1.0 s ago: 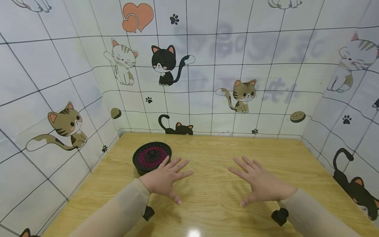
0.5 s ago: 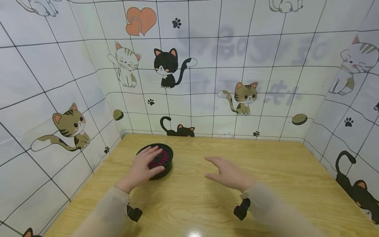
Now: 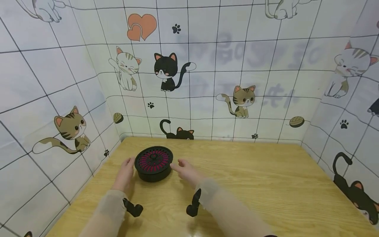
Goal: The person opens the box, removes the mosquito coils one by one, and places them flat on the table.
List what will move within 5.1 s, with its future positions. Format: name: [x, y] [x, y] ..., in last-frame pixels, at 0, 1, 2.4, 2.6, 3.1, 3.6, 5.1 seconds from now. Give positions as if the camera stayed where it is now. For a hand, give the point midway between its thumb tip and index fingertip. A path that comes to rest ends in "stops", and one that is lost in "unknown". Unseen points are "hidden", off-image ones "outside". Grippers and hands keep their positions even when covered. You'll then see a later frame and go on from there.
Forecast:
round black mosquito coil box: [154, 168] [166, 168] [211, 170] stops
black slotted lid: [154, 159] [166, 160] [211, 162] [212, 163] stops
magenta mosquito coil: [154, 161] [166, 161] [211, 164] [212, 165] stops
left hand: [133, 157] [150, 160] [194, 164] [195, 165] [194, 165] [209, 159] [216, 161]
right hand: [177, 162] [181, 162] [229, 164] [230, 164] [232, 167] [232, 170] [231, 170]

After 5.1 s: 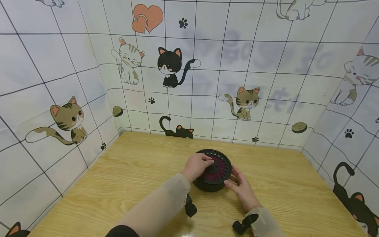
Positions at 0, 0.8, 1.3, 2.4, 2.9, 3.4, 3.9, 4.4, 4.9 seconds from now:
black slotted lid: [213, 166] [184, 158] [169, 163] [160, 167] stops
left hand: [216, 162] [186, 154] [170, 159] [162, 163] [165, 155] [180, 157] [193, 164] [197, 168] [197, 168]

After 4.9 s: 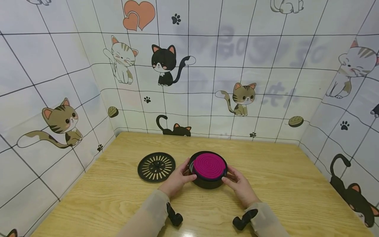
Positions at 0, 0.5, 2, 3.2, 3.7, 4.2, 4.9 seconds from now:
right hand: [226, 171] [226, 166] [216, 158] stops

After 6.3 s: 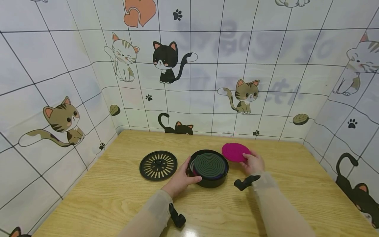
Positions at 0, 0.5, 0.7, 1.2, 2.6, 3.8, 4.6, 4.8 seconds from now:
right hand: [249, 152] [249, 157] [247, 157] [247, 159] [222, 150] [217, 154] stops

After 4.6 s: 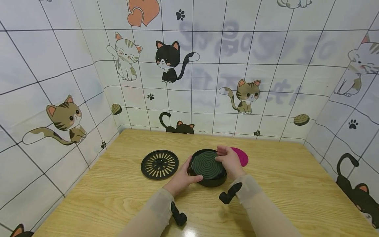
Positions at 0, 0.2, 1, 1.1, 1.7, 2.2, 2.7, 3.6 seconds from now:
dark green mosquito coil: [207, 165] [208, 163] [208, 163] [208, 163] [207, 164] [209, 162] [224, 153] [254, 154]
right hand: [219, 152] [218, 153] [217, 155] [217, 155] [216, 155] [219, 154] [233, 149] [266, 153]

